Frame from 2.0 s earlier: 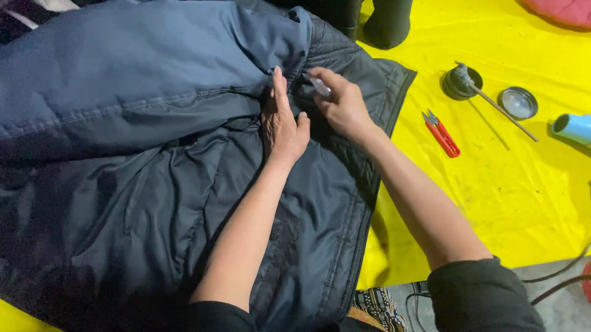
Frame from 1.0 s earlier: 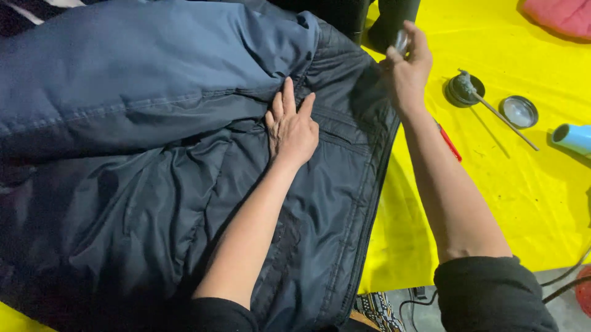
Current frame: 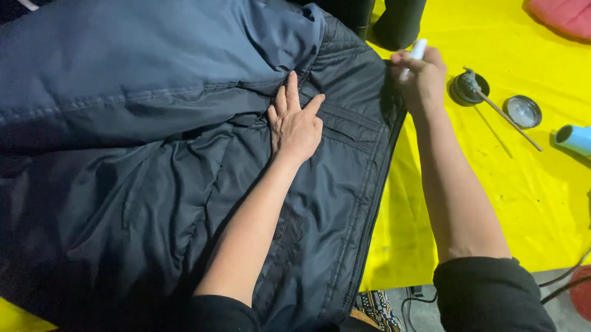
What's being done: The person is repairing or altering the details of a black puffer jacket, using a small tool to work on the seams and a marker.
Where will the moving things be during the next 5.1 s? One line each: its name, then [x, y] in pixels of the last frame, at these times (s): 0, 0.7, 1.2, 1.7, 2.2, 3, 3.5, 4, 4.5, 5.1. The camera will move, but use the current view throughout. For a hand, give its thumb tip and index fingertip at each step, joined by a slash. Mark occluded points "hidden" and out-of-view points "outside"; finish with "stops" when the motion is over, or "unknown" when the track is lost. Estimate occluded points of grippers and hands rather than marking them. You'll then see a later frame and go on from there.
small clear spray bottle with white top: [413, 59] [396, 57] [425, 45] [349, 86] [369, 106] [379, 114] [396, 103] hidden hidden [463, 132]
red thread snips: [452, 141] [452, 141] [452, 141] [452, 141] [452, 141] [452, 141] [452, 141] [452, 141] [441, 129] [444, 109]
left hand: [310, 120]/[322, 98] [318, 117]/[311, 79] [328, 118]/[307, 85] [336, 126]/[312, 87] [339, 125]/[317, 91] [334, 138]/[334, 114] [331, 137]/[314, 101] [325, 140]/[325, 129] [330, 140]/[310, 123] [339, 102]/[332, 113]
right hand: [405, 59]/[412, 48] [387, 62]/[393, 48] [412, 43]/[423, 37] [341, 100]/[341, 69] [366, 112]/[363, 87] [369, 117]/[376, 92] [393, 109]/[401, 84] [462, 115]/[472, 108] [442, 134]/[442, 127] [426, 107]/[421, 94]

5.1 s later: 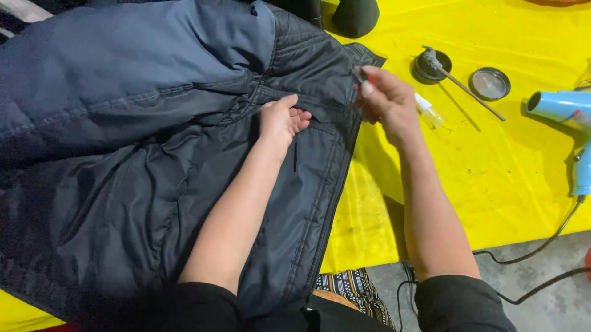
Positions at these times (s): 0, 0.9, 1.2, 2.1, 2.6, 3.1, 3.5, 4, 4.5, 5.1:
black and navy puffer jacket: [175, 149] [182, 131] [183, 129] [182, 128] [177, 127] [177, 126] [178, 129] stops
red thread snips: [366, 85] [319, 118] [343, 95] [320, 107] [305, 92] [305, 102] [331, 99] [330, 96] [324, 102] [303, 92]
left hand: [295, 92]/[293, 104] [306, 128]/[303, 113] [300, 123]/[298, 113] [303, 123]/[303, 116] [295, 119]/[295, 113] [297, 118]/[295, 112] [296, 122]/[296, 116] [298, 119]/[298, 112] [299, 119]/[298, 112] [295, 115]/[298, 115]
right hand: [364, 86]/[359, 75] [319, 117]/[314, 114] [329, 109]/[326, 94] [309, 113]/[307, 106] [311, 109]/[303, 83] [308, 117]/[307, 94] [315, 110]/[318, 94] [317, 101]/[313, 100] [311, 109]/[312, 103] [307, 111]/[305, 89]

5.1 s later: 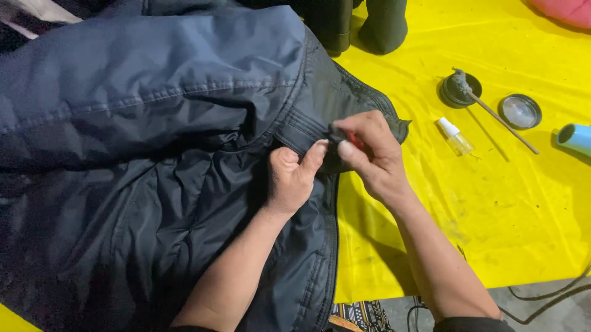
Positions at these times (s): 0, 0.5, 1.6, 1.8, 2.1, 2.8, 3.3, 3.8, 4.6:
red thread snips: [350, 138] [339, 141] [357, 145] [362, 138] [338, 151] [336, 149] [369, 141] [360, 146] [342, 148]
left hand: [323, 146]/[326, 146] [327, 148]/[331, 147] [327, 154]/[328, 151] [325, 152]/[328, 149] [322, 154]/[324, 153] [326, 160]/[327, 156] [327, 160]/[328, 157] [329, 161]/[330, 157] [319, 140]/[319, 139]
right hand: [341, 147]/[339, 121] [340, 147]/[336, 126] [339, 134]/[341, 136] [343, 138]/[349, 118] [333, 156]/[330, 131] [336, 152]/[334, 130] [343, 134]/[341, 126] [334, 153]/[337, 135] [329, 155]/[334, 122]

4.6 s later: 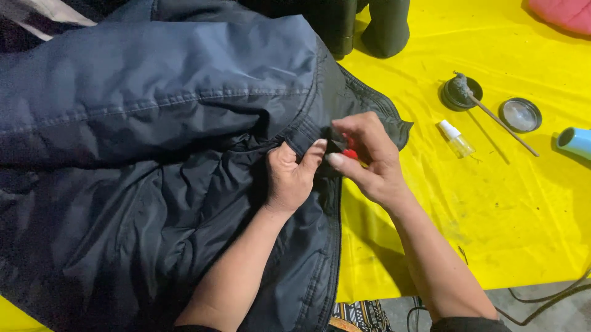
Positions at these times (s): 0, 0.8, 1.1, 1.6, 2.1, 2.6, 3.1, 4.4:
red thread snips: [345, 148] [354, 139] [340, 140] [339, 141] [352, 146] [363, 137] [329, 137] [360, 127]
left hand: [322, 141]/[322, 140] [321, 143]/[325, 149] [323, 140]/[326, 149] [322, 140]/[325, 151] [323, 147]/[326, 151] [322, 149]/[326, 149] [322, 146]/[328, 146] [323, 149]/[325, 156]
right hand: [333, 156]/[337, 124] [347, 148]/[346, 121] [337, 149]/[336, 125] [339, 145]/[336, 125] [331, 137]/[331, 130] [336, 133]/[337, 123] [325, 145]/[322, 120] [332, 124]/[332, 121]

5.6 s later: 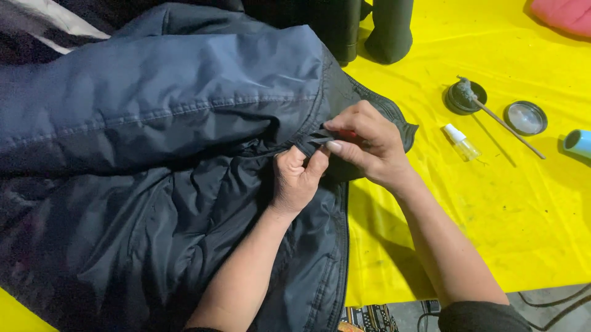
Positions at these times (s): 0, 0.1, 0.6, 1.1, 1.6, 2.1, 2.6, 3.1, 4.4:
red thread snips: [330, 137] [330, 140] [336, 139] [340, 144] [350, 131] [340, 136] [328, 126] [330, 124] [323, 127]
left hand: [323, 149]/[326, 150] [325, 149]/[327, 149] [324, 153]/[327, 152] [324, 156]/[324, 152] [330, 149]/[327, 138] [313, 135]/[316, 141] [317, 143]/[321, 148] [321, 142]/[322, 157] [317, 148]/[323, 144]
right hand: [329, 145]/[325, 126] [328, 145]/[323, 127] [325, 146]/[324, 127] [318, 140]/[318, 123] [323, 144]/[322, 114] [330, 149]/[319, 113] [323, 136]/[320, 111] [329, 128]/[324, 112] [320, 135]/[317, 111]

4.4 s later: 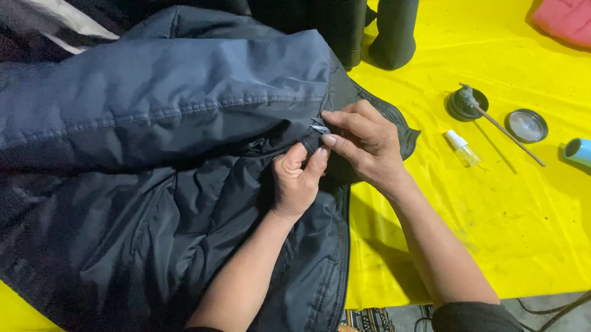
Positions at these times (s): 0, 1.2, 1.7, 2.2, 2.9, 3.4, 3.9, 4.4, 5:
black and navy puffer jacket: [207, 168] [205, 164] [212, 160] [209, 154] [211, 155] [211, 156] [209, 156] [207, 156] [203, 155]
red thread snips: [328, 129] [392, 140] [374, 147] [368, 152] [363, 153] [380, 142] [374, 161] [393, 147] [373, 166]
left hand: [321, 149]/[327, 146] [296, 135]/[303, 135] [344, 150]/[332, 146] [333, 150]/[332, 150] [339, 161]/[336, 153] [343, 158]/[341, 158] [331, 143]/[329, 151] [354, 158]/[349, 148] [339, 155]/[333, 157]
right hand: [324, 136]/[322, 113] [370, 159]/[369, 140] [363, 159]/[359, 154] [363, 162]/[358, 140] [359, 157]/[353, 140] [366, 143]/[367, 137] [359, 175]/[360, 158] [362, 162]/[362, 152] [367, 176]/[364, 152]

